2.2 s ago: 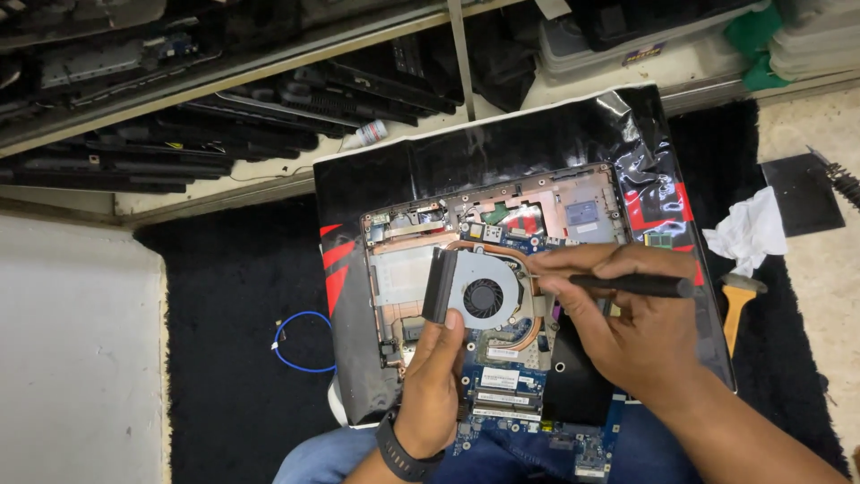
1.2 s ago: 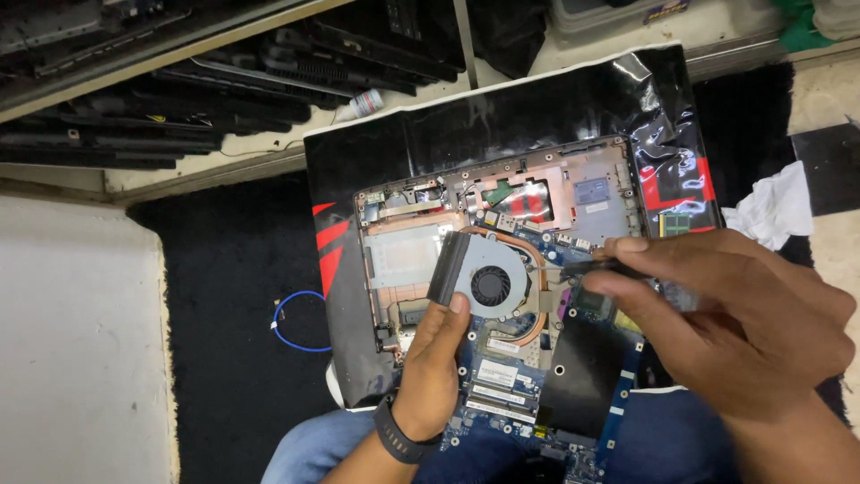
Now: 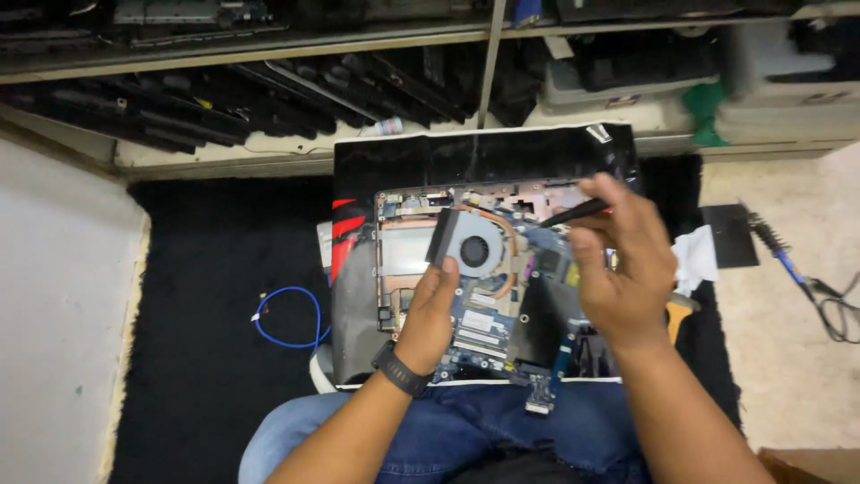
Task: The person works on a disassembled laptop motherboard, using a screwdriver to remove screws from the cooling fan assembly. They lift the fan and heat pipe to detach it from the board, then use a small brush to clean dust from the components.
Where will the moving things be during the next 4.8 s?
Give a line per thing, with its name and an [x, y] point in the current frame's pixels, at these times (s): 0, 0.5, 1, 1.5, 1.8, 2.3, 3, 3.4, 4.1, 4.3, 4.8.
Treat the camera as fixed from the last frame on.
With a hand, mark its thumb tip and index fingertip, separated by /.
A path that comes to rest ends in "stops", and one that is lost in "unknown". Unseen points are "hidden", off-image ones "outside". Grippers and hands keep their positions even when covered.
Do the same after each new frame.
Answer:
blue laptop motherboard with cooling fan: [511, 298] [485, 280] [478, 290] [498, 290] [501, 288] [499, 295] [507, 296] [513, 307] [508, 303] [507, 303] [469, 261]
black precision screwdriver: [571, 214] [565, 224] [567, 239] [558, 236] [557, 227] [544, 228] [561, 208] [548, 233] [560, 236] [567, 239] [554, 237]
left hand: [442, 257]/[467, 254] [416, 299]/[429, 264] [420, 258]/[432, 254] [435, 258]/[445, 247] [430, 256]/[452, 251] [432, 255]/[458, 270] [445, 257]/[467, 262] [458, 266]/[479, 274] [460, 267]/[459, 298] [457, 265]/[477, 275] [390, 242]/[400, 235]
right hand: [584, 232]/[602, 182] [536, 217]/[532, 203] [527, 231]/[535, 211] [527, 233]/[534, 214] [536, 227]/[544, 208] [536, 217]/[527, 209] [540, 222]/[563, 182] [557, 228]/[546, 204] [568, 233]/[579, 208] [568, 232]/[585, 207] [702, 187]/[737, 175]

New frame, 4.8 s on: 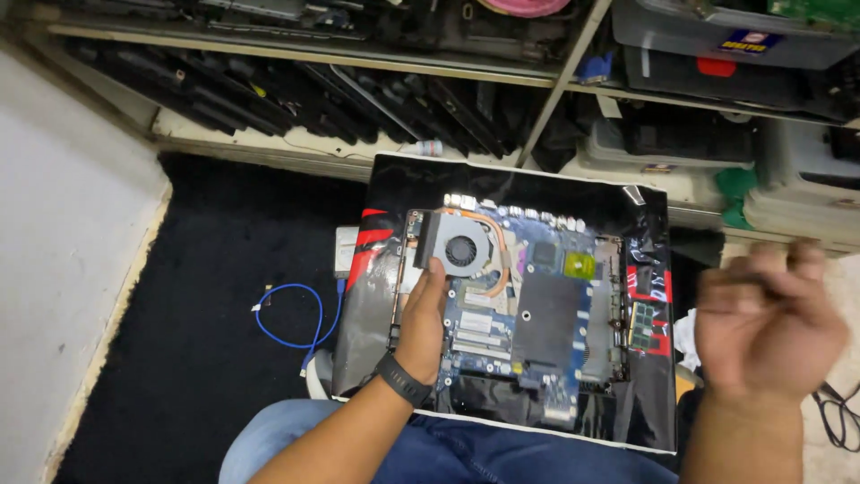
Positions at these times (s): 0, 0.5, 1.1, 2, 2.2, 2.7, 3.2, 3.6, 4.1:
blue laptop motherboard with cooling fan: [505, 298] [500, 294] [500, 294] [505, 299] [507, 301] [504, 305] [508, 314] [518, 320] [516, 306]
black precision screwdriver: [610, 295] [596, 291] [586, 291] [588, 297] [576, 284] [554, 285] [565, 289] [573, 288] [581, 281]
left hand: [435, 265]/[436, 257] [435, 263]/[439, 255] [436, 263]/[456, 252] [450, 270]/[470, 278] [447, 269]/[469, 271] [446, 267]/[467, 264] [450, 271]/[468, 270] [458, 275]/[459, 272] [451, 268]/[447, 265]
right hand: [767, 275]/[810, 271] [622, 285]/[643, 277] [615, 286]/[636, 279] [602, 286]/[630, 272] [589, 287]/[629, 281] [565, 280]/[585, 264] [583, 280]/[595, 264] [588, 279]/[590, 257] [593, 273]/[614, 259]

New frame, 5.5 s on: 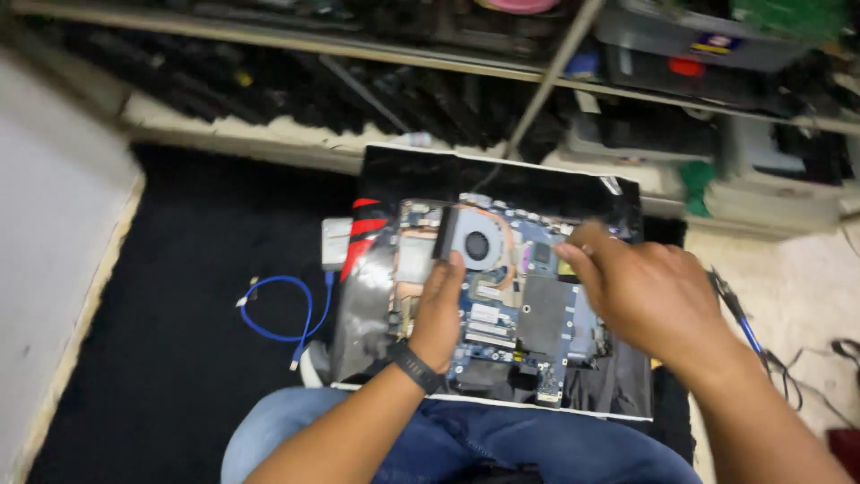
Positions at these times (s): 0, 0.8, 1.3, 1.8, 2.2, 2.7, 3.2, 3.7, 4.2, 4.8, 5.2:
blue laptop motherboard with cooling fan: [513, 293] [491, 300] [503, 299] [509, 309] [509, 311] [519, 303] [515, 305] [517, 305] [513, 308] [512, 301] [513, 301]
black precision screwdriver: [580, 249] [579, 287] [588, 288] [574, 281] [573, 273] [586, 255] [587, 267] [590, 257] [603, 252] [586, 260] [608, 261]
left hand: [454, 257]/[473, 256] [445, 267]/[469, 247] [450, 268]/[474, 264] [453, 270]/[474, 255] [456, 270]/[475, 258] [455, 263]/[450, 259] [462, 266]/[448, 270] [458, 265]/[462, 259] [456, 259]/[463, 265] [458, 263]/[441, 263] [458, 262]/[443, 259]
right hand: [569, 257]/[585, 251] [559, 293]/[590, 323] [567, 294]/[593, 308] [553, 296]/[565, 258] [562, 248]/[578, 240] [601, 244]/[609, 227] [603, 266]/[609, 242] [603, 257]/[606, 228] [585, 263]/[594, 237] [592, 263]/[594, 232] [632, 268]/[623, 245]

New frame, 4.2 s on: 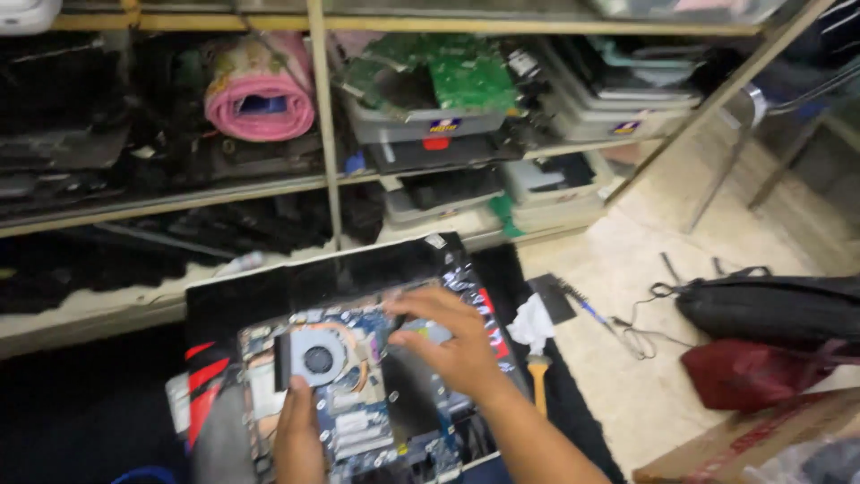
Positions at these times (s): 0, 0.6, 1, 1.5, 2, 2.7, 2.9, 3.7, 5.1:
black precision screwdriver: [400, 320] [388, 333] [400, 329] [377, 340] [381, 352] [379, 346] [381, 350] [389, 356] [382, 351]
left hand: [293, 374]/[314, 372] [292, 379]/[292, 378] [292, 378]/[293, 374] [300, 380]/[304, 372] [307, 379]/[323, 364] [305, 382]/[315, 369] [310, 381]/[326, 366] [315, 382]/[339, 369] [317, 380]/[334, 366]
right hand: [389, 336]/[388, 310] [395, 334]/[384, 307] [420, 328]/[406, 311] [392, 337]/[381, 321] [369, 366]/[370, 335] [392, 342]/[383, 325] [389, 354]/[381, 332] [377, 373]/[392, 336] [383, 361]/[386, 335]

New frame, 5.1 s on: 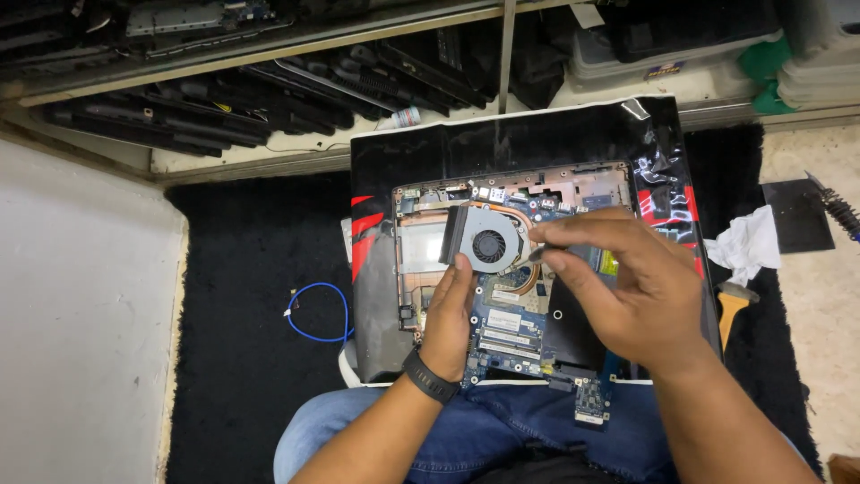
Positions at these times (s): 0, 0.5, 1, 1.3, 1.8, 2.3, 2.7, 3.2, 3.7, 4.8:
black precision screwdriver: [544, 250] [544, 251] [544, 253] [546, 254] [562, 254] [567, 273] [607, 270] [605, 272] [668, 247] [654, 245]
left hand: [462, 258]/[481, 245] [460, 260]/[478, 245] [460, 260]/[478, 246] [459, 260]/[477, 245] [457, 257]/[473, 243] [470, 262]/[493, 261] [472, 263]/[492, 255] [471, 261]/[493, 258] [458, 257]/[461, 250] [460, 259]/[483, 263]
right hand: [542, 262]/[554, 232] [558, 256]/[556, 222] [572, 255]/[556, 230] [555, 260]/[559, 229] [592, 249]/[575, 214] [589, 275]/[561, 201] [573, 262]/[592, 223] [578, 274]/[595, 240] [637, 238]/[685, 209] [606, 235]/[659, 196]

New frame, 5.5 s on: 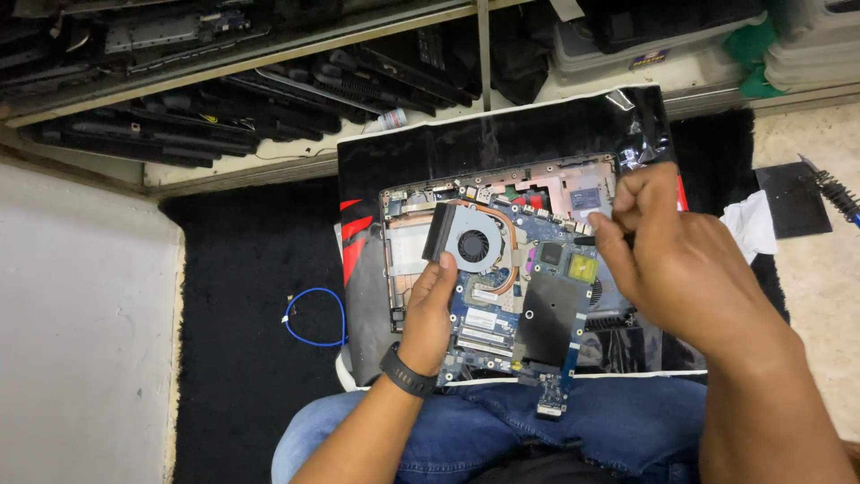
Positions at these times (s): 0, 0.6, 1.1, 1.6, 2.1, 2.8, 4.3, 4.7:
black precision screwdriver: [591, 241] [597, 241] [630, 236] [633, 230] [633, 233] [641, 226] [549, 229] [547, 228]
left hand: [447, 257]/[460, 287] [454, 259]/[480, 268] [454, 258]/[480, 260] [455, 258]/[475, 273] [452, 257]/[476, 264] [449, 256]/[470, 272] [415, 257]/[445, 246] [415, 254]/[446, 249]
right hand: [595, 230]/[625, 208] [608, 231]/[628, 203] [598, 233]/[627, 204] [599, 225]/[632, 201] [598, 234]/[639, 202] [606, 227]/[638, 201] [528, 234]/[528, 214] [520, 241]/[523, 228]

